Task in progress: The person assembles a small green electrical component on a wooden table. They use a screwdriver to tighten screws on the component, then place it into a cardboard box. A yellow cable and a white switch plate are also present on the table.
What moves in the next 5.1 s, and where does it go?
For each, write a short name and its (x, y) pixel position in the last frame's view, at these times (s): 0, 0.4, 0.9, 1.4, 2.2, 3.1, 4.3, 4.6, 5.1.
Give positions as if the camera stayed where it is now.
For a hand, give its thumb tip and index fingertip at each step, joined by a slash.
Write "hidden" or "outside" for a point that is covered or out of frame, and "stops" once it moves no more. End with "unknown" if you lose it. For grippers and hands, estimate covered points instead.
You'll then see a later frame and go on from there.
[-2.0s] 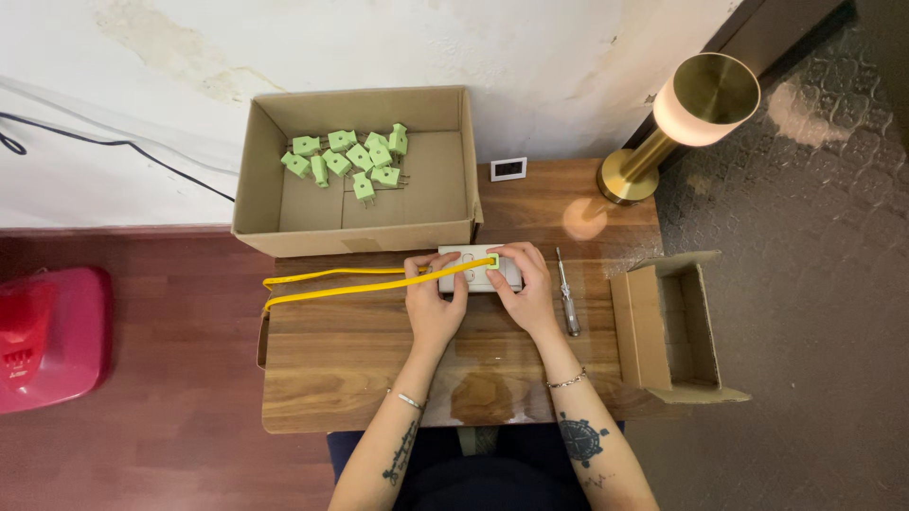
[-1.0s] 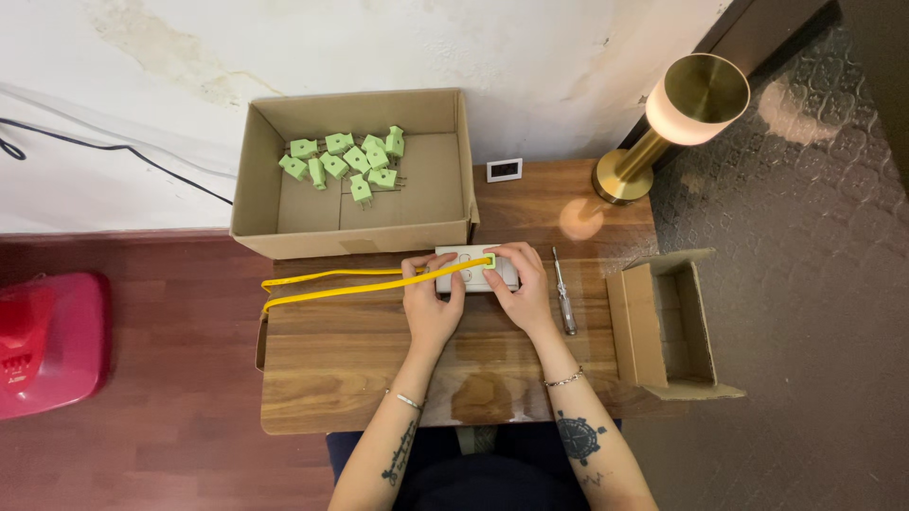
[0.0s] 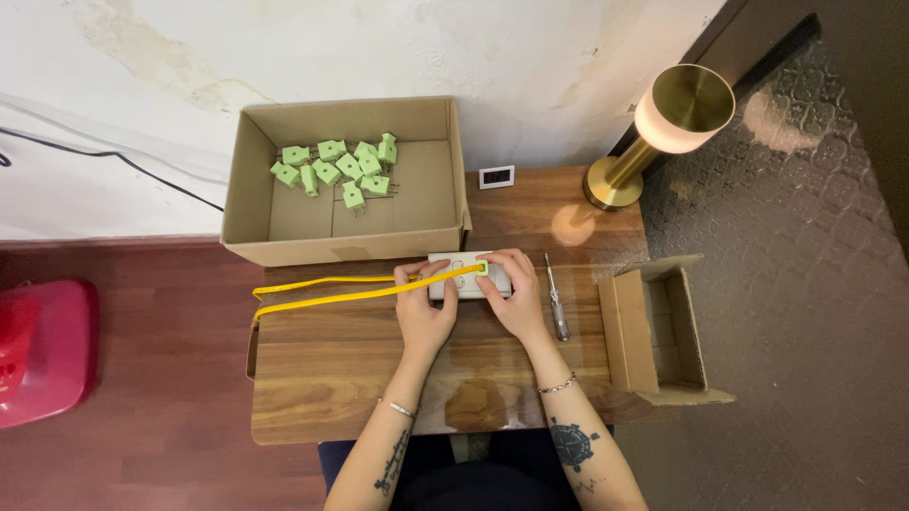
left hand: (450, 281)/(448, 262) (455, 282)/(450, 262) (469, 287)/(453, 263) (485, 298)/(457, 261) stops

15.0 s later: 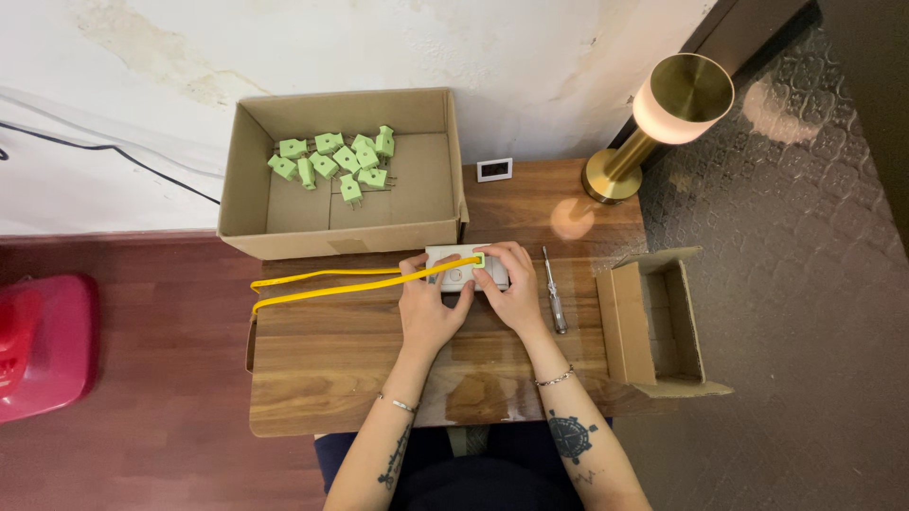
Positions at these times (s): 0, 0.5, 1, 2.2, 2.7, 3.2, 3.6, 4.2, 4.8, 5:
left hand: (471, 284)/(458, 259) (473, 285)/(459, 260) (471, 286)/(458, 259) (470, 284)/(458, 259) (470, 284)/(462, 259) (471, 285)/(462, 257) (470, 283)/(460, 253) (451, 271)/(438, 255) stops

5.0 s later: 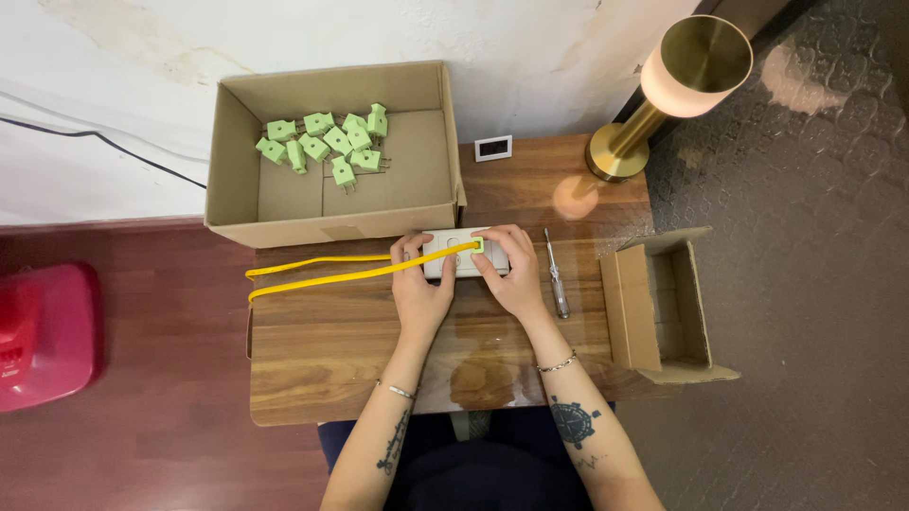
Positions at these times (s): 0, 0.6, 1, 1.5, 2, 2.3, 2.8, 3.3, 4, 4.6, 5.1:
left hand: (452, 255)/(430, 238) (452, 256)/(431, 238) (455, 256)/(433, 236) (463, 256)/(434, 234) (462, 257)/(436, 237) (469, 262)/(442, 235) (475, 267)/(446, 233) stops

